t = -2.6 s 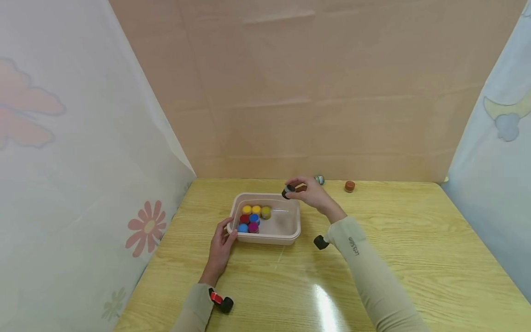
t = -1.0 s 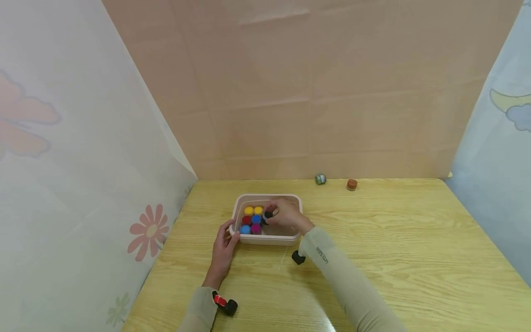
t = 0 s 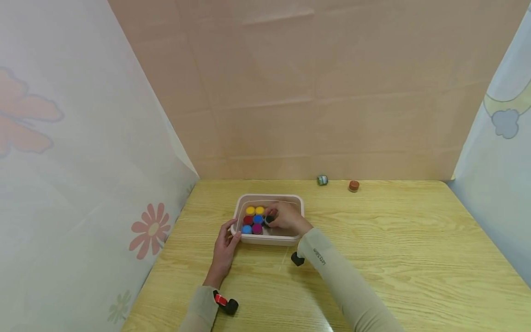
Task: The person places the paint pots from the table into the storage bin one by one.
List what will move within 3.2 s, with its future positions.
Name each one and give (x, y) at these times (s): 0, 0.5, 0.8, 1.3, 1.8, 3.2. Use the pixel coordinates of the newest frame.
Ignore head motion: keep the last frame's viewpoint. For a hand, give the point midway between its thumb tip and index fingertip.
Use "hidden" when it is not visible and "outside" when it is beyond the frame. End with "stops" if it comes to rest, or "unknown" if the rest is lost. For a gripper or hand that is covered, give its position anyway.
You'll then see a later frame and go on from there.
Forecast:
right hand: (270, 223) (270, 222) (270, 221) (275, 210) (302, 181) (325, 183)

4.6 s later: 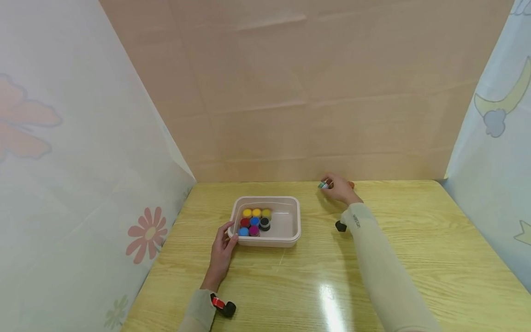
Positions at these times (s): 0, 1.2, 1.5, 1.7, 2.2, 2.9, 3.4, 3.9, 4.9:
green paint pot: (324, 185) (313, 190) (313, 190) (311, 193) (293, 203) (270, 217) (266, 226) (266, 228) (264, 232)
right hand: (327, 186) (316, 191) (314, 192) (311, 194) (294, 205) (273, 220) (267, 231) (267, 233) (269, 217)

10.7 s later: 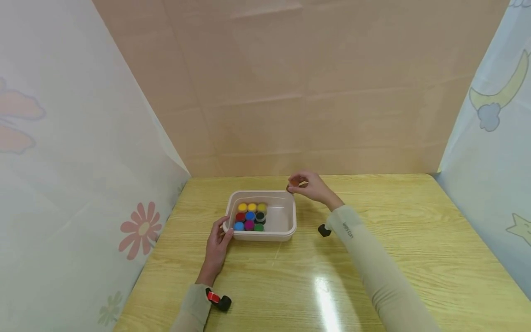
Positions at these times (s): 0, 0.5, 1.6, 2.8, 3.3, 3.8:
brown paint pot: (291, 188) (280, 195) (271, 203) (272, 209) stops
right hand: (293, 186) (282, 195) (275, 204) (273, 211) (275, 210) (281, 204)

